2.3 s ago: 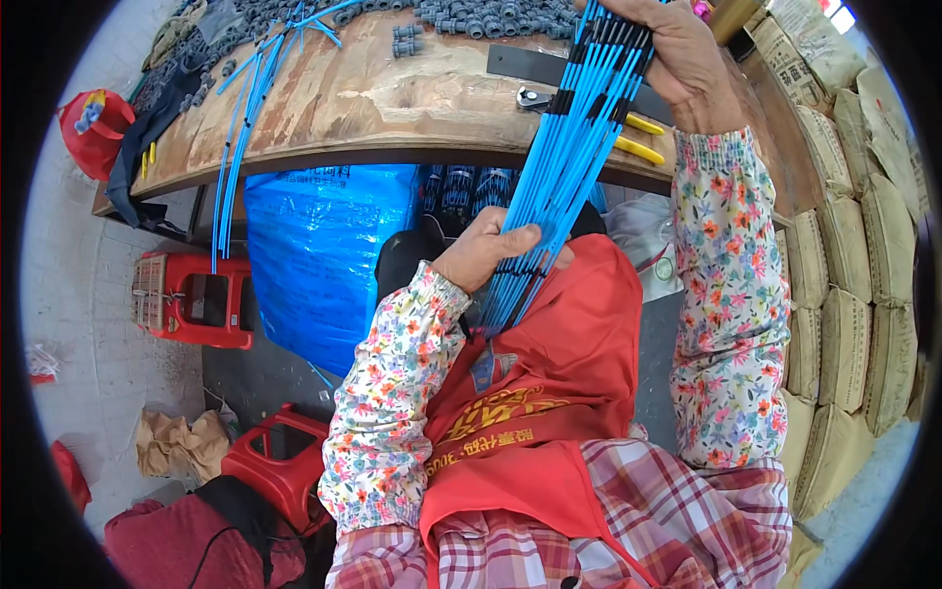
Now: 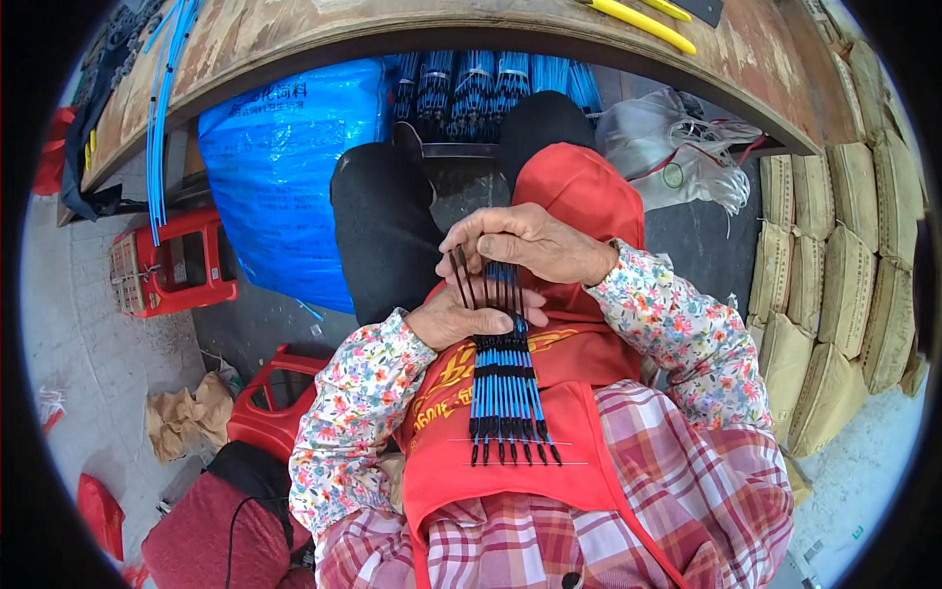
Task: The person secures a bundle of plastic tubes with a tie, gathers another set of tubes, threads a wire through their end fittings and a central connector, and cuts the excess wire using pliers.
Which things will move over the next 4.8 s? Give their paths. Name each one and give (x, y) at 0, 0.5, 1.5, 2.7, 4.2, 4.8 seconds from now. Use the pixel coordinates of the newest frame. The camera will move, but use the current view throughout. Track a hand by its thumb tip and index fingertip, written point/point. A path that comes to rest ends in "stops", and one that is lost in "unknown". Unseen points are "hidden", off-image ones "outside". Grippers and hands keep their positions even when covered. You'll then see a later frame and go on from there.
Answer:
left hand: (512, 325)/(537, 295) (493, 298)/(520, 283) (497, 279)/(501, 266) (501, 278)/(504, 262) (504, 286)/(516, 262) (494, 282)/(514, 258)
right hand: (480, 243)/(449, 245) (459, 253)/(447, 263) outside (551, 213)/(545, 209) (534, 248)/(517, 235) (523, 235)/(498, 234)

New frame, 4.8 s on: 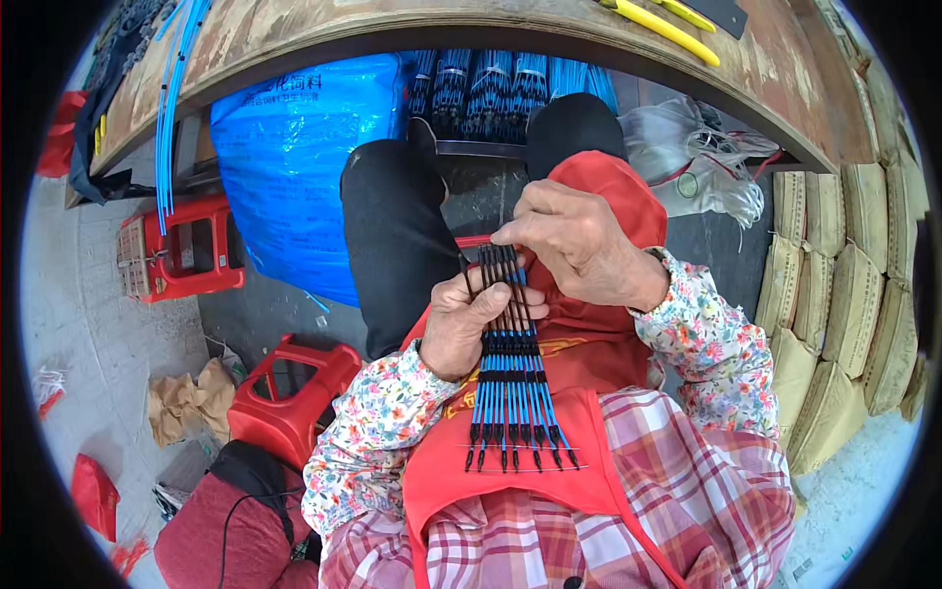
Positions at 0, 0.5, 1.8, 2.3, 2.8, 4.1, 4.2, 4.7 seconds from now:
bundle of blue tubes with black end fittings: (511, 364) (511, 365) (512, 367) (511, 346) (500, 230) (515, 147) (518, 145) (516, 135)
thin metal wire: (486, 246) (476, 250) (455, 248) hidden hidden (552, 29) (554, 26) (538, 25)
left hand: (500, 283)/(521, 260) (477, 271)/(521, 264) (513, 292)/(522, 273) (515, 460)/(573, 408) (550, 222)/(562, 218) (539, 88)/(547, 68) (543, 86)/(553, 69) (522, 81)/(529, 67)
right hand: (530, 237)/(505, 235) (524, 240)/(497, 238) (473, 262)/(473, 249) (483, 277)/(497, 280) (502, 179)/(491, 183) (591, 59)/(585, 51) (602, 50)/(596, 54) (595, 31)/(585, 34)

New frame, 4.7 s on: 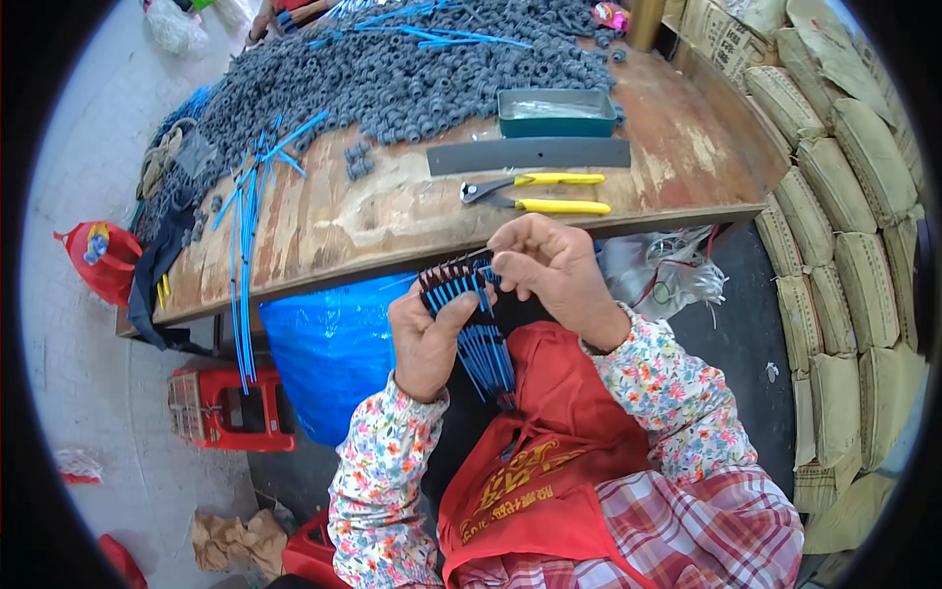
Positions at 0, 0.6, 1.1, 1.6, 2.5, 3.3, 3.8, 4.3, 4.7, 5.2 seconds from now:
bundle of blue tubes with black end fittings: (475, 327) (474, 330) (470, 343) (470, 338) (477, 336) (476, 334) (475, 333) (466, 333) (463, 331) (457, 331)
grey plastic central connector: (358, 166) (358, 166) (355, 167) (464, 182) (501, 247) (489, 258) (483, 263) (466, 255) (460, 244) (455, 242)
thin metal wire: (468, 256) (470, 265) (462, 290) (452, 276) (458, 263) (453, 264) (449, 263) (440, 268) (442, 258) (437, 258)
left hand: (470, 294)/(474, 280) (474, 296)/(476, 281) (476, 313)/(479, 300) (471, 300)/(474, 287) (475, 294)/(477, 279) (475, 292)/(479, 276) (473, 291)/(472, 271) (463, 296)/(457, 248) (458, 290)/(454, 247) (455, 288)/(445, 245)
right hand: (499, 249)/(499, 248) (461, 115)/(458, 110) (367, 171)/(361, 156) (465, 177)/(454, 169) (485, 217)/(490, 217) (438, 248)/(486, 231) (435, 250)/(484, 233) (458, 216)/(480, 243) (478, 324)/(493, 308) (472, 315)/(482, 306)

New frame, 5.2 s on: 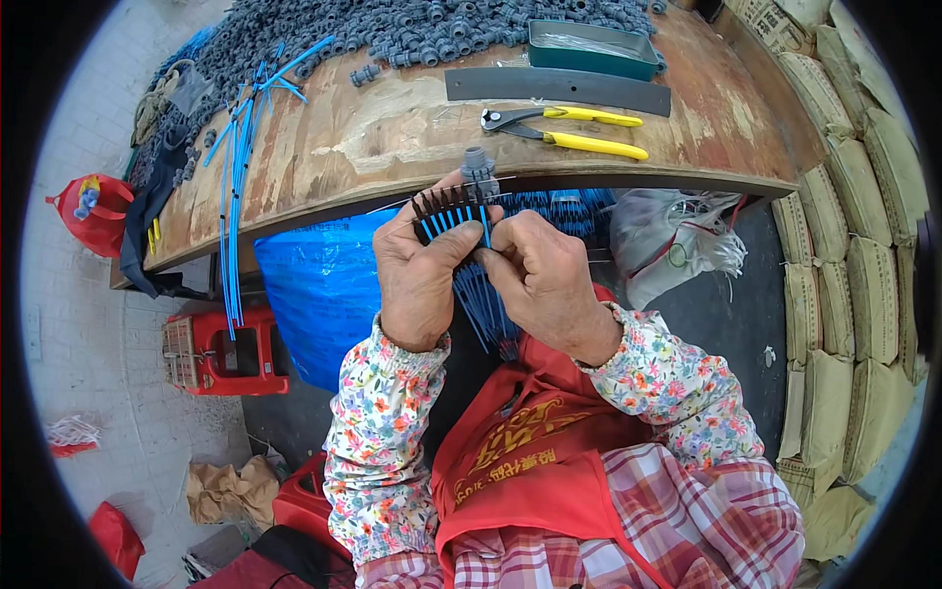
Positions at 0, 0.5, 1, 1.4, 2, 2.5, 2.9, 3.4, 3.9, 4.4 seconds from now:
bundle of blue tubes with black end fittings: (473, 274) (473, 275) (486, 278) (485, 280) (503, 252) (507, 258) (512, 265) (515, 269) (512, 278) (517, 279)
grey plastic central connector: (478, 172) (477, 176) (495, 177) (508, 177) (520, 169) (520, 179) (532, 177) (533, 176) (531, 181) (535, 199)
thin metal wire: (456, 188) (454, 192) (473, 196) (480, 191) (493, 182) (493, 187) (506, 187) (507, 183) (492, 185) (489, 186)
left hand: (474, 225)/(466, 175) (475, 228)/(465, 178) (493, 233)/(486, 184) (495, 224)/(483, 198) (494, 216)/(461, 181) (508, 221)/(486, 194) (512, 225)/(495, 202) (521, 219)/(508, 203) (517, 227)/(517, 205) (520, 232)/(519, 208)
right hand: (490, 256)/(504, 248) (492, 260)/(506, 244) (491, 215)/(497, 163) (504, 205)/(503, 161) (517, 197)/(512, 153) (514, 213)/(509, 157) (525, 203)/(519, 153) (537, 203)/(524, 148) (536, 206)/(515, 154) (546, 231)/(511, 179)

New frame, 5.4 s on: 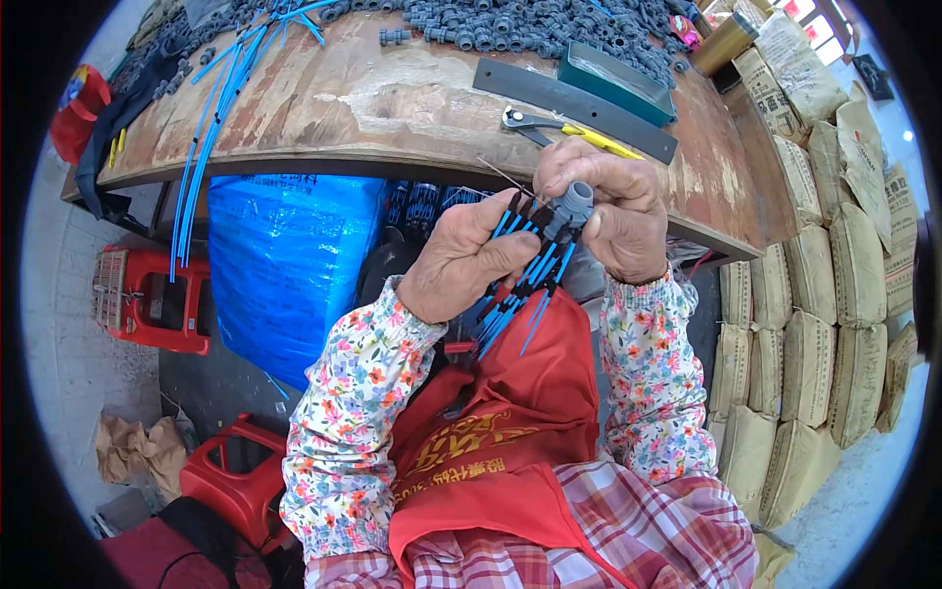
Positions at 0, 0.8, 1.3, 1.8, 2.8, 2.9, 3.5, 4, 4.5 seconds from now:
bundle of blue tubes with black end fittings: (523, 280) (489, 271) (509, 259) (523, 259) (518, 280) (518, 281) (525, 285) (527, 297) (526, 303)
grey plastic central connector: (571, 208) (521, 184) (548, 185) (560, 197) (556, 214) (555, 215) (565, 213) (564, 243) (556, 241)
thin metal wire: (515, 183) (460, 163) (490, 176) (504, 180) (504, 205) (500, 204) (526, 218) (521, 227) (514, 223)
left hand: (535, 241)/(546, 227) (491, 212)/(515, 211) (515, 217)/(514, 194) (517, 225)/(515, 195) (521, 245)/(530, 228) (523, 247)/(531, 232) (530, 254)/(525, 231) (528, 271)/(523, 248) (507, 279)/(508, 257)
right hand: (592, 241)/(551, 190) (536, 204)/(537, 131) (537, 213)/(541, 158) (547, 222)/(551, 170) (547, 248)/(541, 196) (546, 250)/(538, 197) (549, 233)/(557, 184) (552, 269)/(547, 223) (539, 271)/(542, 219)

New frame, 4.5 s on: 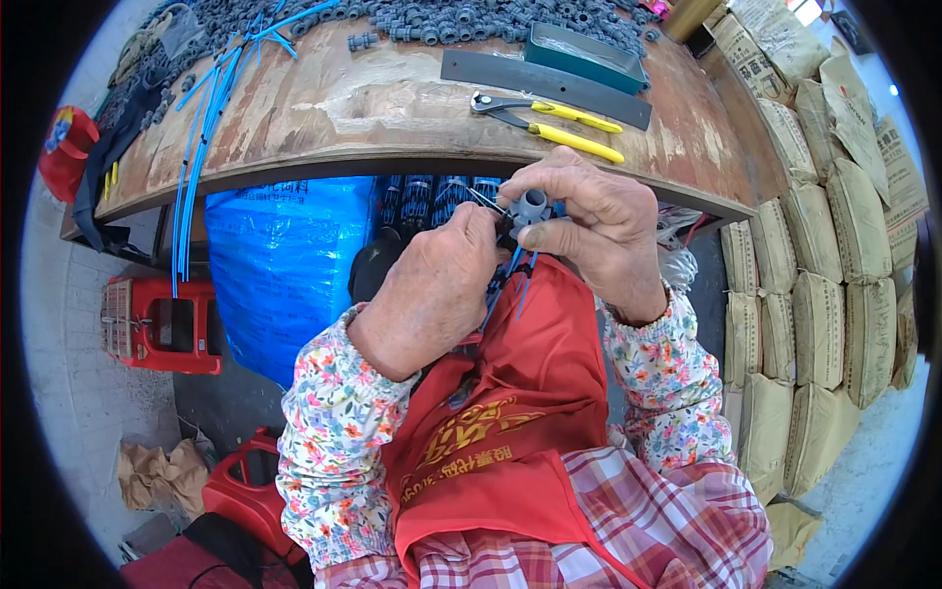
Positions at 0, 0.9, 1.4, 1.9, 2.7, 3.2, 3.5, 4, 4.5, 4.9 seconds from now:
bundle of blue tubes with black end fittings: (508, 277) (542, 274) (550, 281) (540, 272) (545, 268) (418, 239) (362, 250) (424, 276) (400, 305) (388, 310)
grey plastic central connector: (528, 211) (598, 208) (612, 205) (598, 188) (599, 196) (418, 180) (356, 225) (366, 230) (350, 262) (323, 277)
thin metal wire: (487, 200) (551, 219) (561, 201) (554, 185) hidden hidden hidden hidden (393, 231) (359, 290)
left hand: (490, 257)/(488, 235) (531, 254)/(534, 235) (552, 258)/(538, 261) (547, 246)/(530, 254) (547, 250)/(524, 255) (459, 207)/(409, 158) (399, 219)/(371, 194) (389, 238)/(382, 211) (349, 271)/(373, 244) (314, 289)/(356, 264)
right hand: (515, 242)/(511, 191) (599, 247)/(578, 188) (634, 241)/(590, 182) (628, 212)/(584, 165) (612, 222)/(591, 183) (411, 204)/(435, 174) (324, 289)/(383, 185) (399, 290)/(406, 188) (404, 321)/(390, 239) (388, 313)/(393, 286)

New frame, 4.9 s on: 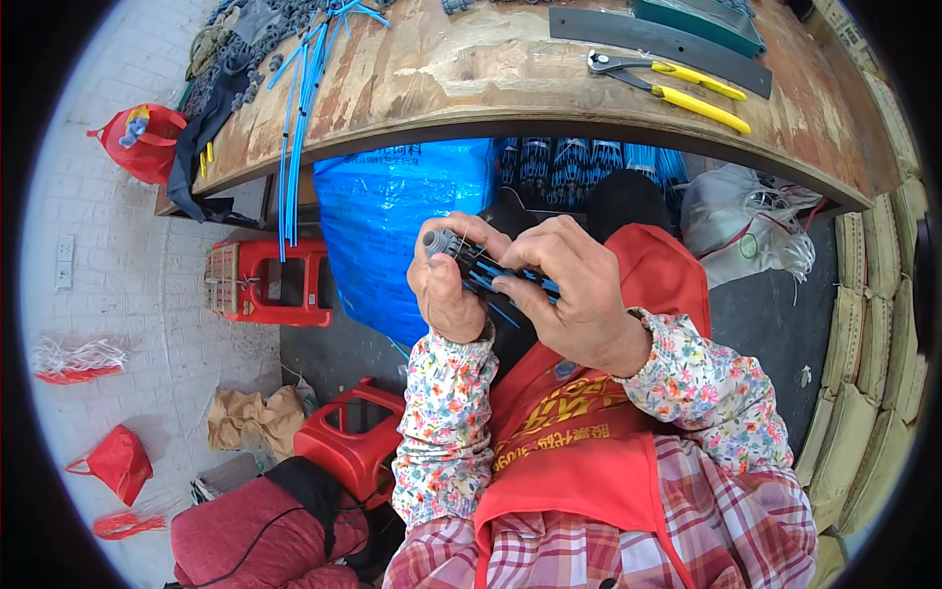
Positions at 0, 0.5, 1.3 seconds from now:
bundle of blue tubes with black end fittings: (508, 280) (505, 278) (552, 295)
grey plastic central connector: (440, 244) (459, 251) (536, 238)
left hand: (431, 257)/(476, 230) (439, 266)/(494, 222) (536, 258)/(573, 219)
right hand: (508, 282)/(514, 255) (492, 294)/(465, 225) (573, 267)/(531, 215)

